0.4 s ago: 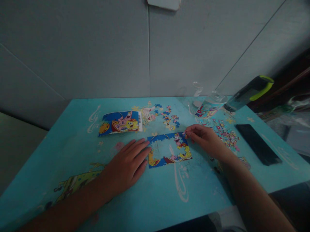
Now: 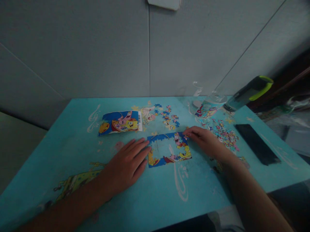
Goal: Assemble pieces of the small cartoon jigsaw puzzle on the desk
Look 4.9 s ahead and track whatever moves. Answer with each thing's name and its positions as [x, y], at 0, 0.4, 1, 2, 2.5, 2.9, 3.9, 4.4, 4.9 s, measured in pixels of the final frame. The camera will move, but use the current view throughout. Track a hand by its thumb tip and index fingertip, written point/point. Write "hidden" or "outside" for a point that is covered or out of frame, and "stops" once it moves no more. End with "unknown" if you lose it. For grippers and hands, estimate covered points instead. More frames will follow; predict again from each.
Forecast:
red and pink puzzle piece: [185, 136] [180, 138] [182, 140] [183, 139] [183, 140] [183, 138] [184, 141] [179, 129] [176, 118]
right hand: [188, 134]/[183, 136] [185, 137]/[179, 140] [184, 142]/[182, 140] [184, 141]/[184, 140] [185, 142]/[186, 141] [186, 140]/[182, 137] [184, 141]/[186, 143] [182, 130]/[183, 133] [176, 117]/[177, 116]

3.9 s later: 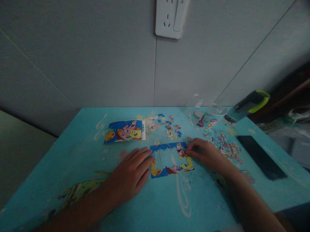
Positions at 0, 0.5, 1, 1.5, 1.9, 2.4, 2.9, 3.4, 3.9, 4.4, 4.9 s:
red and pink puzzle piece: [186, 151] [181, 139] [178, 128] hidden hidden hidden hidden hidden hidden hidden hidden
dark multicolored puzzle piece: hidden hidden hidden [188, 133] [187, 156] [184, 156] [187, 153] [186, 153] [189, 152] [179, 132] hidden
right hand: [187, 151]/[188, 153] [184, 140]/[185, 143] [179, 126]/[179, 126] [187, 137]/[185, 132] [190, 156]/[189, 156] [189, 158]/[187, 156] [191, 153]/[189, 151] [191, 151]/[190, 150] [192, 149]/[191, 149] [184, 133]/[182, 132] [164, 135]/[166, 133]

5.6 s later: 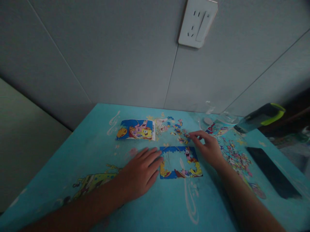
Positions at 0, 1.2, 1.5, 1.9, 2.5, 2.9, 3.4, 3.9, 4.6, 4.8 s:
orange and blue puzzle piece: hidden hidden hidden hidden [181, 123] [182, 124] [168, 164] stops
right hand: [193, 136]/[189, 135] [192, 138]/[187, 136] [192, 138]/[187, 136] [191, 138]/[187, 136] [182, 125]/[182, 123] [182, 125]/[183, 125] [172, 164]/[169, 165] [168, 166]/[165, 166] [171, 166]/[169, 167] [170, 167]/[168, 167]

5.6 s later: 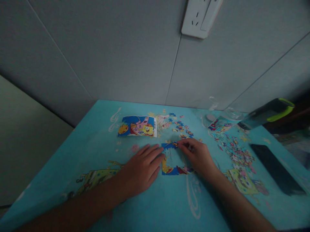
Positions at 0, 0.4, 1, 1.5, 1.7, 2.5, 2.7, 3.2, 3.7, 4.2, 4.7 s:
orange and blue puzzle piece: [176, 144] [179, 127] hidden hidden hidden hidden hidden hidden hidden hidden hidden
yellow puzzle piece: hidden hidden [182, 144] [169, 161] [168, 161] [168, 161] [168, 162] [172, 153] [186, 136] stops
right hand: [179, 145]/[176, 143] [182, 129]/[181, 128] [185, 143]/[181, 142] [173, 161]/[169, 163] [172, 162]/[168, 163] [172, 161]/[167, 162] [172, 160]/[169, 163] [176, 151]/[173, 153] [190, 136]/[187, 138] stops

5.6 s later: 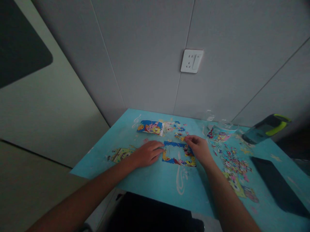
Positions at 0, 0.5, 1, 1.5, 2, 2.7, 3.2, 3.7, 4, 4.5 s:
yellow puzzle piece: [184, 139] [179, 138] [180, 140] [180, 140] [180, 140] [180, 139] [178, 139] [175, 140] [173, 141] [173, 144]
left hand: [159, 155]/[165, 151] [154, 168]/[158, 162] [149, 165]/[153, 160] [148, 163]/[152, 160] [148, 163]/[152, 159] [148, 163]/[153, 160] [148, 164]/[153, 160] [159, 156]/[159, 157] [163, 149]/[163, 149] [168, 146]/[171, 145]
right hand: [185, 138]/[184, 139] [181, 138]/[180, 140] [182, 141]/[182, 141] [183, 141]/[182, 140] [183, 141]/[181, 139] [184, 140]/[181, 139] [182, 141]/[179, 139] [179, 142]/[177, 141] [177, 143]/[174, 143] [176, 145]/[173, 146]

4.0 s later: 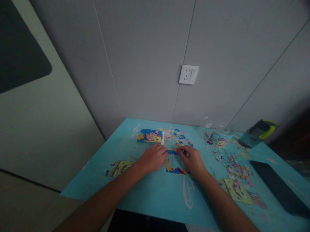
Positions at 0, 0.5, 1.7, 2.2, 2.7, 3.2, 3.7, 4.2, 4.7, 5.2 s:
yellow puzzle piece: [175, 150] [175, 153] [173, 160] [173, 161] [182, 151] [173, 167] [172, 167] [171, 168] stops
left hand: [166, 159]/[166, 159] [171, 155]/[174, 154] [172, 163]/[172, 160] [172, 164]/[173, 159] [167, 156]/[171, 152] [168, 161]/[169, 160] [168, 170]/[169, 170] [167, 173]/[170, 172] [167, 174]/[169, 172] [167, 164]/[170, 159]
right hand: [179, 151]/[177, 151] [179, 154]/[176, 155] [176, 160]/[174, 161] [176, 163]/[174, 163] [185, 154]/[184, 154] [176, 168]/[175, 170] [176, 167]/[174, 169] [175, 169]/[173, 170] [174, 174]/[171, 170] [173, 175]/[171, 171]

